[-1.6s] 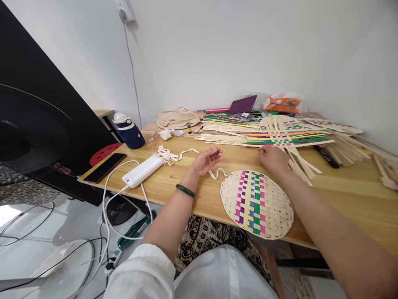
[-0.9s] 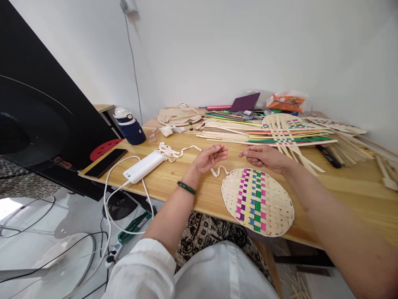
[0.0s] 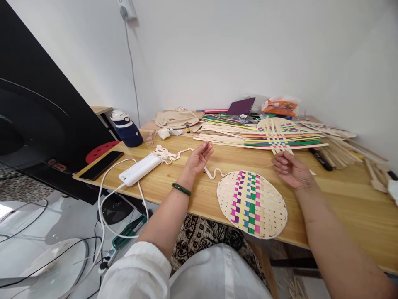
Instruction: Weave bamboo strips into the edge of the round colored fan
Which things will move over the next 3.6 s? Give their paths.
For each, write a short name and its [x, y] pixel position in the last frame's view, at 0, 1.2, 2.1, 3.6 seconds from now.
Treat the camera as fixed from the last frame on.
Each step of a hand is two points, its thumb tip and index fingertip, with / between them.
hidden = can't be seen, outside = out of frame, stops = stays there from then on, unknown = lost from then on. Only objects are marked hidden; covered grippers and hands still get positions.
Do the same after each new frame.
left hand: [205, 145]/[207, 142] [177, 139]/[177, 135] [184, 140]/[186, 135] [187, 139]/[189, 137]
right hand: [280, 152]/[279, 159] [288, 149]/[287, 150] [277, 153]/[274, 147] [260, 162]/[260, 164]

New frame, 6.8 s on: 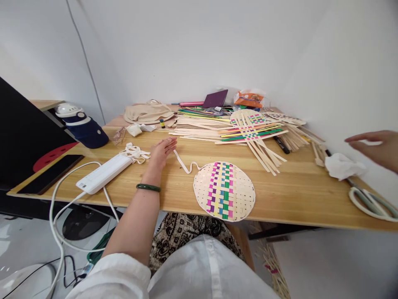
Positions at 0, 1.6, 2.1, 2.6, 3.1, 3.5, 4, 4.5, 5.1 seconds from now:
left hand: [172, 139]/[174, 139] [180, 174]/[184, 173] [162, 158]/[163, 159] [173, 138]/[173, 120] [257, 143]/[252, 151] [243, 139]/[243, 145] [230, 130]/[234, 133] [228, 131]/[232, 135] [215, 128]/[219, 128]

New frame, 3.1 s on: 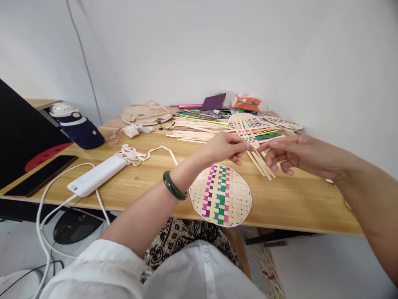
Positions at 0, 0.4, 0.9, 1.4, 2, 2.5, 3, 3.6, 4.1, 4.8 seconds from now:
left hand: [254, 148]/[248, 156] [239, 143]/[240, 149] [227, 134]/[231, 137] [225, 134]/[229, 138] [212, 131]/[216, 132] [233, 136]/[235, 124] [153, 149]/[157, 146] [158, 164]/[163, 163] [181, 158]/[187, 149] [187, 162]/[189, 166]
right hand: [266, 144]/[262, 154] [257, 155]/[250, 162] [257, 163]/[252, 168] [258, 161]/[264, 167] [277, 160]/[278, 166] unknown

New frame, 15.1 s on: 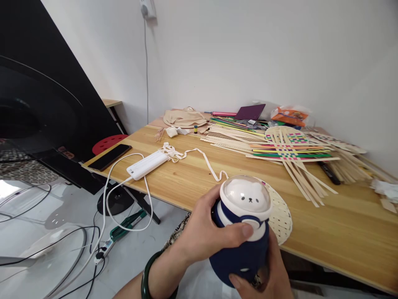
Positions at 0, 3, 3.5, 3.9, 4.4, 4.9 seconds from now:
navy water bottle with white bear lid: [241, 233] hidden hidden [261, 244] [235, 242] [251, 231]

